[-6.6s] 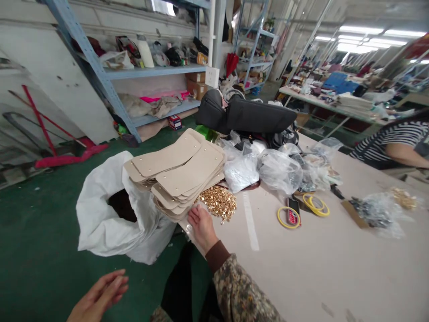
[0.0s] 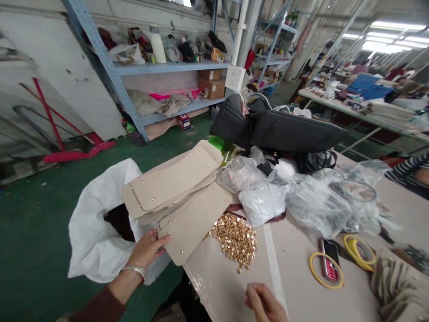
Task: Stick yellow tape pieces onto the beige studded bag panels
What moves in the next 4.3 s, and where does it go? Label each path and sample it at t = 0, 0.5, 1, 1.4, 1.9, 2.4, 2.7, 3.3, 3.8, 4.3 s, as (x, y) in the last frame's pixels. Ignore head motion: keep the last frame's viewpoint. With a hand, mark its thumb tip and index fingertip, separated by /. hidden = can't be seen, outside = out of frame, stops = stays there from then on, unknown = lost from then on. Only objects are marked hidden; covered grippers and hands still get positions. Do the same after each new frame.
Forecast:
second stack of beige studded panels: (196, 222) (198, 221) (191, 228) (207, 244) (198, 219) (193, 220) (192, 211) (189, 211) (192, 225) (189, 212)
left hand: (171, 235)/(160, 231) (172, 232)/(171, 233) unknown

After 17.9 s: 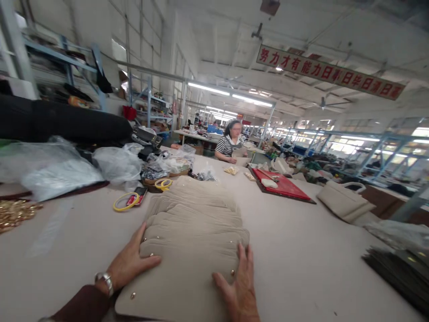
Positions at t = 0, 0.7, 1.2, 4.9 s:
third stack of beige studded panels: (184, 273) (180, 266) (194, 273) (210, 308)
thin yellow tape roll: (126, 202) (126, 202) (126, 202) outside
left hand: (159, 252)/(146, 221) (156, 211)/(145, 207) (163, 236)/(153, 225) unknown
right hand: (222, 270)/(243, 246) (220, 265)/(240, 243) (234, 254)/(247, 232) outside

